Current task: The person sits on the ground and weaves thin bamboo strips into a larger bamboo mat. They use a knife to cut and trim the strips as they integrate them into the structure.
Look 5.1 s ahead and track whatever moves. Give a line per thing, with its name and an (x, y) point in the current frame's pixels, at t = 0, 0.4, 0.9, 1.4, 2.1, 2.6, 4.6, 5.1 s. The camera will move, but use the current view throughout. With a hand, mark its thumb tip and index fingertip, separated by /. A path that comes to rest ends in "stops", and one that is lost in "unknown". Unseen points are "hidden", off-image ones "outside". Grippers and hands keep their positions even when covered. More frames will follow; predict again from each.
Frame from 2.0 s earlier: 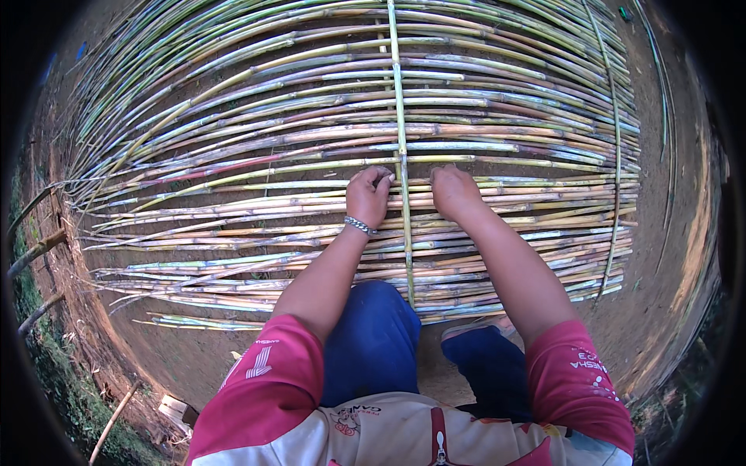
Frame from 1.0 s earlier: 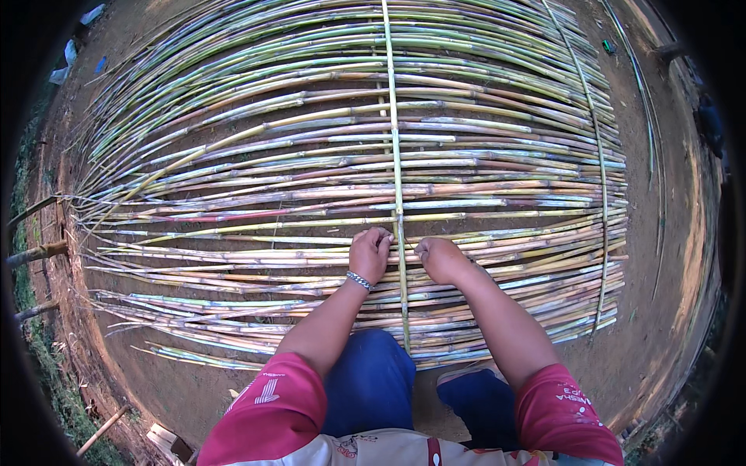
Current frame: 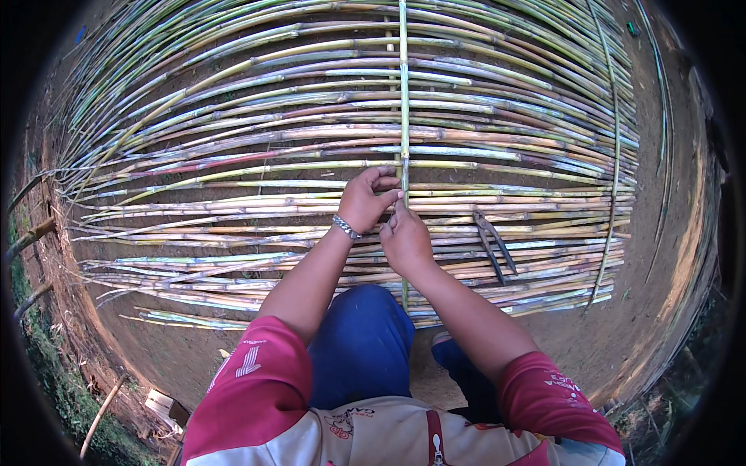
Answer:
thin tie wire: (400, 196) (401, 198) (407, 187) (401, 194) (405, 183) (405, 188) (406, 174) (404, 185)
left hand: (399, 193)/(392, 172) (399, 193)/(392, 171) (398, 192)/(393, 174) (391, 191)/(391, 172) (387, 177)/(383, 178) (399, 188)/(400, 182) (402, 171)/(399, 168) (412, 119)/(415, 82)
right hand: (384, 225)/(396, 203) (379, 225)/(390, 213) (419, 181)/(419, 168) (403, 198)/(404, 188) (422, 178)/(421, 183) (408, 192)/(408, 187) stops

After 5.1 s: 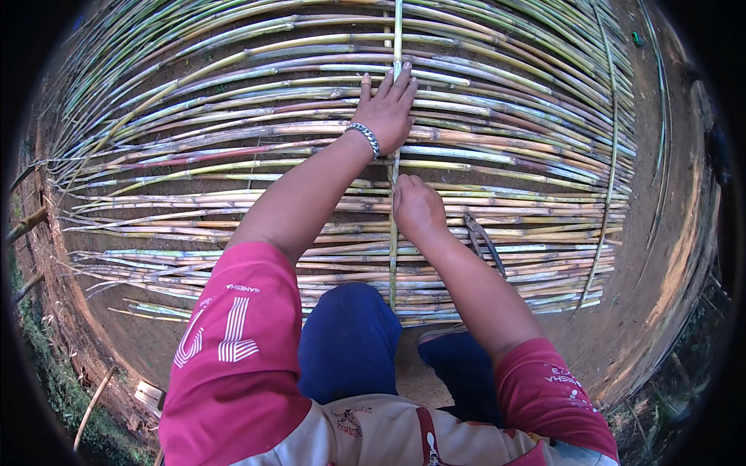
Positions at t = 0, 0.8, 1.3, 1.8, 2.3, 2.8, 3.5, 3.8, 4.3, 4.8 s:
left hand: (407, 116)/(413, 79) (421, 113)/(416, 78) (421, 111)/(413, 80) (426, 108)/(417, 80) unknown
right hand: (399, 189)/(401, 189) (396, 204)/(398, 202) (388, 196)/(390, 206) (394, 183)/(381, 191) (400, 191)/(402, 187) (397, 188)/(402, 190) (429, 229)/(427, 213) (414, 229)/(412, 204) (402, 237)/(412, 205) (402, 242)/(412, 208)

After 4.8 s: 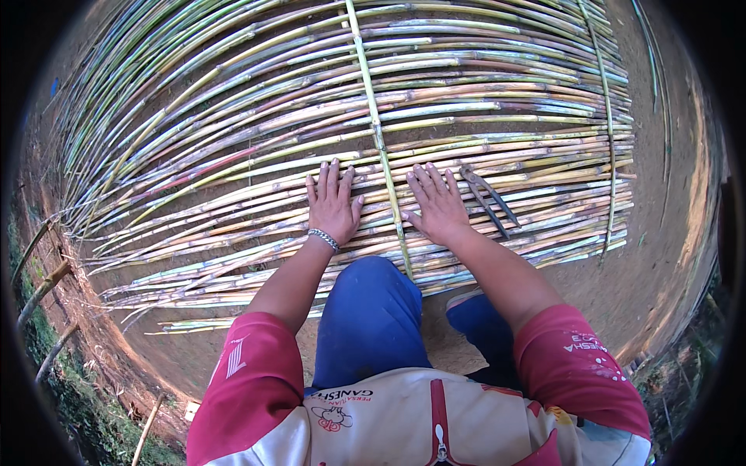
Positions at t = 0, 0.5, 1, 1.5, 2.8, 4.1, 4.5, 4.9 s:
left hand: (358, 198)/(348, 169) (351, 204)/(342, 185) (304, 228)/(293, 219) (298, 218)/(286, 218) (378, 188)/(345, 158) (400, 188)/(360, 149) (403, 194)/(364, 155) (402, 193)/(364, 156)
right hand: (406, 209)/(409, 174) (413, 189)/(416, 186) (423, 197)/(422, 193) (427, 197)/(420, 190) (399, 178)/(404, 143) (389, 77)/(398, 49) (372, 70)/(385, 46) (367, 73)/(380, 44)

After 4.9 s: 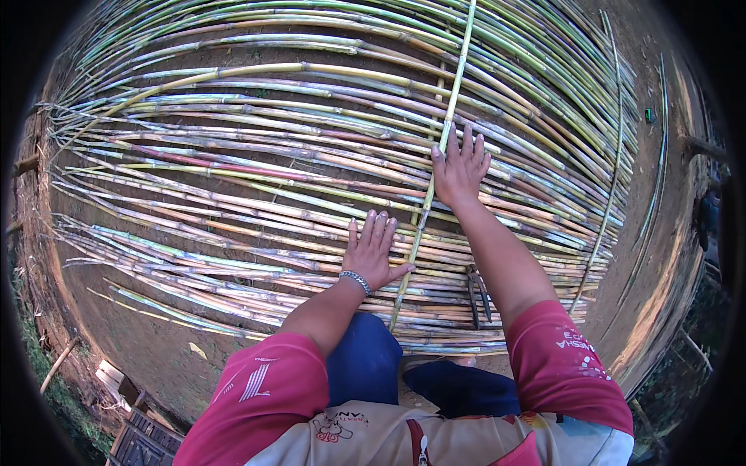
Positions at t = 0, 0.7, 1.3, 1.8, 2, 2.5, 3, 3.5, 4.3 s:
metal pincers with dark handles: (478, 294) (478, 294) (478, 294) (478, 294) (478, 294) (478, 294) (476, 290) (474, 258) (459, 237)
left hand: (411, 268)/(390, 220) (409, 264)/(385, 216) (412, 251)/(398, 215) (403, 251)/(391, 213) (400, 249)/(388, 212) (403, 247)/(392, 211) (415, 252)/(404, 214) (422, 253)/(413, 215) unknown
right hand: (433, 151)/(454, 128) (427, 153)/(450, 128) (421, 154)/(448, 127) (440, 241)/(472, 213) (454, 277)/(481, 257) (485, 326)/(514, 303) (478, 318)/(483, 294) (510, 282)/(494, 263) (492, 256)/(482, 245)

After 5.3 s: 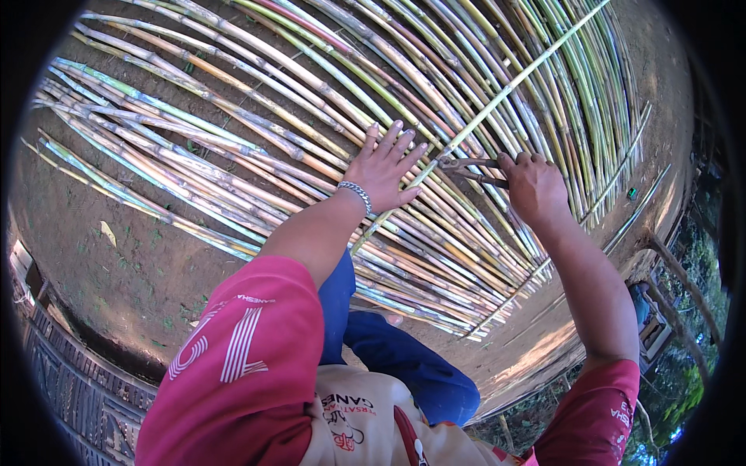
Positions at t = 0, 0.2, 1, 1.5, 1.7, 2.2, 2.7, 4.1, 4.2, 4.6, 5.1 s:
metal pincers with dark handles: (476, 169) (479, 163) (492, 196) (476, 210) (468, 215) (434, 216) (447, 212) (453, 227) (459, 223) (474, 214) (481, 202)
left hand: (416, 188)/(421, 146) (417, 185)/(418, 143) (421, 179)/(418, 148) (423, 175)/(417, 142) (418, 173)/(415, 142) (438, 200)/(433, 210) (450, 197)/(447, 211) (446, 188)/(446, 200) (446, 187)/(447, 197) (464, 181)/(462, 188) (470, 178)/(468, 186)
right hand: (518, 174)/(510, 165) (519, 160)/(507, 155) (468, 233)/(447, 228) (471, 237)/(461, 216) (452, 237)/(445, 220) (394, 231)/(398, 221) (418, 264)/(446, 237) (420, 261)/(424, 250) (447, 255)/(466, 235) (470, 245)/(476, 228) (490, 231)/(491, 215)

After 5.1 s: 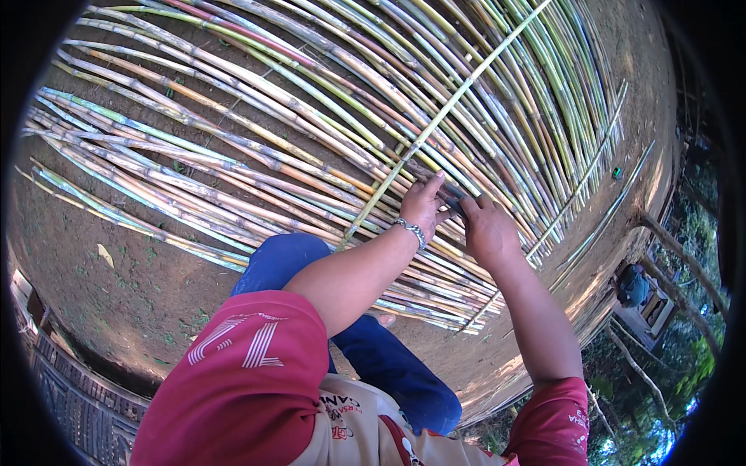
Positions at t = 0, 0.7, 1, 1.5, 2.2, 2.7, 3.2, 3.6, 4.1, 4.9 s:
metal pincers with dark handles: (446, 192) (396, 214) (390, 210) (416, 210) (392, 213) (424, 210) (399, 209) (402, 210) (433, 206) (443, 191)
left hand: (442, 172)/(442, 180) (411, 204)/(400, 215) (409, 196)/(412, 209) (423, 189)/(421, 206) (413, 205)/(409, 218) (430, 184)/(431, 200) (417, 203)/(410, 208) (412, 178)/(421, 194) (430, 176)/(438, 184) (426, 176)/(436, 182)
right hand: (466, 221)/(465, 206) (382, 245)/(390, 239) (367, 240)/(372, 232) (417, 251)/(417, 248) (370, 246)/(371, 237) (434, 245)/(437, 239) (380, 254)/(390, 238) (394, 245)/(387, 239) (447, 242)/(452, 228) (468, 226)/(463, 216)

